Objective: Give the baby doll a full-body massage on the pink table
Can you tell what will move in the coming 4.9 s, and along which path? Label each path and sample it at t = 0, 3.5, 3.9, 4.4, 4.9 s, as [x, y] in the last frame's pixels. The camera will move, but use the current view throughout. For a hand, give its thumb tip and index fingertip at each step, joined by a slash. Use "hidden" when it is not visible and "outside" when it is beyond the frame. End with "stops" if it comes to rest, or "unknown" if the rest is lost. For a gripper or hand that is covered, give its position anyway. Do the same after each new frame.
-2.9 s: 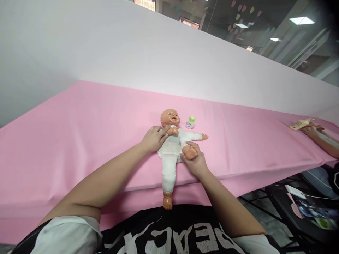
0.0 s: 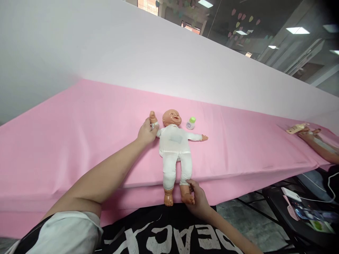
baby doll with white cloth body: [174, 143] [167, 138] [166, 130] [166, 132] [169, 134]
left hand: [157, 125]/[154, 119] [164, 122]/[162, 128] [165, 126]/[161, 126] [167, 141]/[160, 121] [167, 150]/[161, 120]
right hand: [185, 196]/[185, 182] [164, 150]/[171, 137] unknown

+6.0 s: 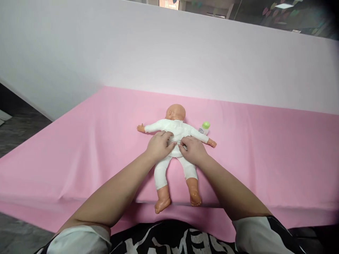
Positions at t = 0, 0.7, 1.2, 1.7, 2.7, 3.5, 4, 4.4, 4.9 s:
left hand: [174, 142]/[173, 137] [175, 142]/[174, 145] [175, 143]/[173, 148] [176, 143]/[177, 142] [177, 144]/[178, 139] [177, 145]/[178, 133] [177, 145]/[176, 130] [175, 138]/[169, 127] [170, 133]/[162, 141]
right hand: [181, 145]/[183, 148] [181, 142]/[184, 147] [179, 145]/[182, 150] [179, 144]/[179, 145] [179, 143]/[177, 141] [180, 142]/[179, 133] [180, 142]/[182, 131] stops

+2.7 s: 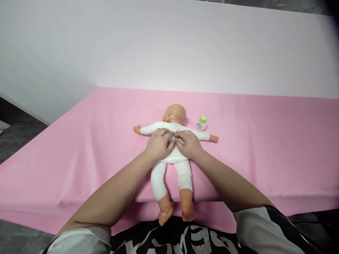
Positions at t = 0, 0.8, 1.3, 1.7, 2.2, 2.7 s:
left hand: [174, 141]/[175, 136] [174, 142]/[175, 129] [175, 142]/[173, 127] [171, 135]/[165, 124] [166, 131]/[159, 139] [176, 141]/[171, 126]
right hand: [177, 140]/[174, 138] [178, 138]/[176, 129] [177, 139]/[179, 127] [178, 137]/[180, 125] [178, 136]/[180, 126] [176, 139]/[178, 127]

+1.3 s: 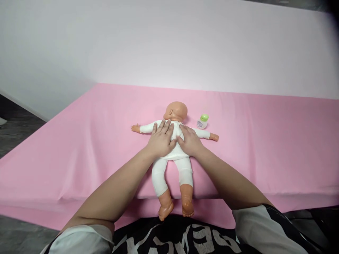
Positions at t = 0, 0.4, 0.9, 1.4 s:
left hand: [176, 139]/[174, 124] [172, 133]/[166, 122] [167, 128]/[160, 137] [177, 138]/[172, 124]

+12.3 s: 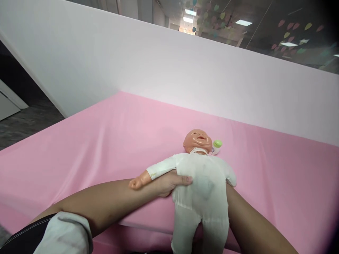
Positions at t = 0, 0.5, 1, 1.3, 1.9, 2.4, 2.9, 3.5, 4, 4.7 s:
baby doll with white cloth body: [201, 189] [192, 178] [189, 167] [187, 163] [184, 163] [184, 164] [185, 163] [183, 167] [181, 166] [181, 169]

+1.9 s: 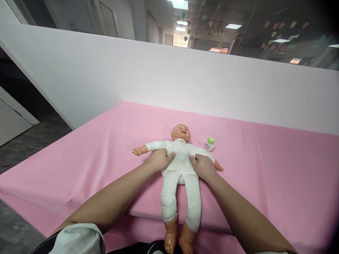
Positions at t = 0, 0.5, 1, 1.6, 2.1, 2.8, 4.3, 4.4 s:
baby doll with white cloth body: [181, 161] [181, 162] [182, 161] [181, 164] [180, 165] [180, 167] [177, 168] [177, 168]
left hand: [174, 153]/[168, 159] [175, 155]/[166, 160] [176, 154]/[166, 161] [173, 133]/[173, 130] [181, 132]/[178, 128] unknown
right hand: [190, 155]/[194, 164] [190, 157]/[195, 166] [190, 157]/[197, 166] [189, 139]/[192, 135] [186, 133]/[186, 131] [184, 135]/[186, 133] [182, 137]/[184, 133] [182, 136]/[185, 133]

